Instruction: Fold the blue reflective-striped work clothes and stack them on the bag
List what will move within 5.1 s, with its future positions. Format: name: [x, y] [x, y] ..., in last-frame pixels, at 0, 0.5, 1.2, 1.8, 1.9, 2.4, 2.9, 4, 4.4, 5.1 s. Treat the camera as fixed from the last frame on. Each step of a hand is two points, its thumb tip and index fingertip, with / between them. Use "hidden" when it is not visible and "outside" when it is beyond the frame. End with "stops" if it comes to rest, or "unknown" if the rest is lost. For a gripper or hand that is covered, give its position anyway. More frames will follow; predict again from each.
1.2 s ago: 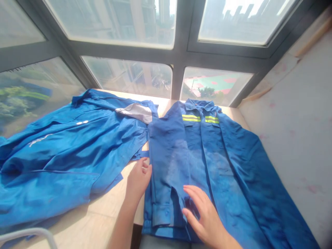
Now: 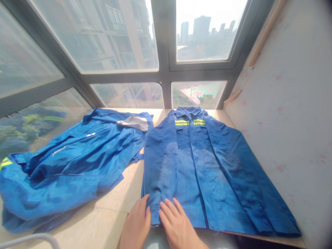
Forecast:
blue work jacket with reflective stripes: [197, 167] [197, 167] [196, 165] [196, 166] [197, 166] [196, 163] [196, 162] [192, 161] [189, 156] [191, 157]
left hand: [145, 206]/[149, 197] [144, 208]/[147, 194] [146, 208]/[144, 193] [152, 154]/[148, 147] [152, 149]/[146, 143] [149, 139]/[152, 140] [150, 130]/[152, 131] [172, 133]/[171, 127] [179, 124]/[181, 120] [177, 111]/[176, 108]
right hand: [161, 226]/[158, 212] [163, 233]/[159, 218] [200, 197]/[192, 182] [161, 195]/[160, 181] [167, 197]/[164, 182] [175, 200]/[168, 185] [174, 200]/[167, 185] [207, 140]/[206, 133] [188, 122]/[187, 117] [199, 108]/[199, 108]

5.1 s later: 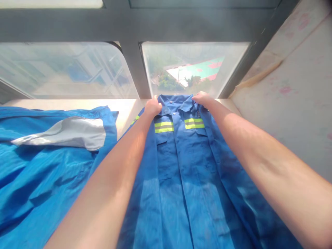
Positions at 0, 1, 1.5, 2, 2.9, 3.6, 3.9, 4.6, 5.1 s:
blue work jacket with reflective stripes: [184, 180] [188, 215] [189, 211] [186, 219] [180, 204] [181, 201] [184, 231] [174, 231] [173, 232]
left hand: [160, 104]/[158, 99] [140, 205]/[142, 185] [140, 228]/[143, 201] outside outside outside outside outside outside
right hand: [195, 97]/[194, 98] [232, 181]/[226, 164] [237, 201]/[231, 180] outside/[266, 242] [261, 163]/[257, 146] unknown

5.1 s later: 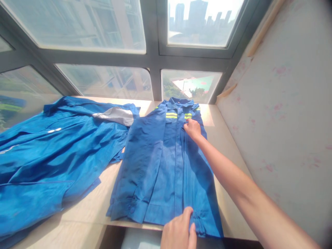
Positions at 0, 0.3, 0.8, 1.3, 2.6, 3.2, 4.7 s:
blue work jacket with reflective stripes: [171, 165] [171, 166] [171, 168] [168, 168] [180, 166] [180, 164] [179, 163]
left hand: [188, 226]/[192, 212] [188, 225]/[192, 211] [186, 233]/[185, 209] [120, 199]/[113, 191] [170, 221]/[178, 213] [169, 226]/[177, 223] [172, 196]/[179, 181]
right hand: [188, 125]/[186, 122] [189, 129]/[187, 127] [181, 132]/[183, 129] [134, 130]/[137, 122] [177, 127]/[177, 123] [174, 128]/[175, 123] [178, 139]/[179, 130]

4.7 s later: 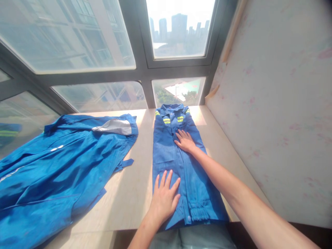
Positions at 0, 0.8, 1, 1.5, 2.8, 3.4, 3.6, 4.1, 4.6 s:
left hand: [176, 194]/[181, 179] [175, 193]/[179, 179] [175, 197]/[179, 184] [165, 224]/[178, 209] unknown
right hand: [175, 141]/[176, 133] [188, 201]/[183, 182] [190, 204]/[185, 185] [191, 220]/[181, 209] [177, 146]/[179, 146] [197, 154]/[196, 149] [200, 149]/[200, 147] [203, 150]/[203, 150] [193, 139]/[193, 136]

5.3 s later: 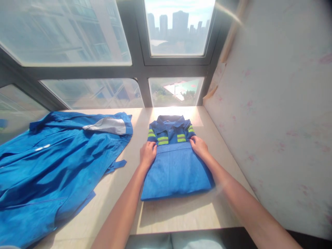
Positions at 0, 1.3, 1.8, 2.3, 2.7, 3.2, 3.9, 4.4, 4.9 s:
blue work jacket with reflective stripes: [175, 159] [176, 164] [176, 160] [171, 135] [171, 135] [172, 133] [180, 128] [190, 114] [191, 115]
left hand: [156, 146]/[156, 144] [145, 170]/[155, 158] [148, 160]/[152, 155] [153, 142]/[152, 144] [149, 140]/[148, 141] [163, 141]/[159, 134] [150, 149]/[147, 143] [153, 153]/[151, 147] [152, 153]/[151, 147]
right hand: [191, 140]/[190, 139] [201, 154]/[193, 150] [200, 153]/[195, 149] [194, 132]/[191, 137] [193, 132]/[196, 135] [175, 142]/[176, 135] [177, 141]/[178, 133] [188, 124]/[188, 119] [189, 140]/[190, 135]

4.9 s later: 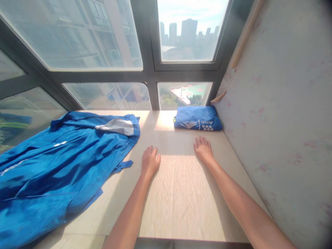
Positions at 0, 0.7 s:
left hand: [158, 155]/[157, 149] [157, 176]/[159, 167]
right hand: [196, 144]/[196, 139] [197, 155]/[198, 148]

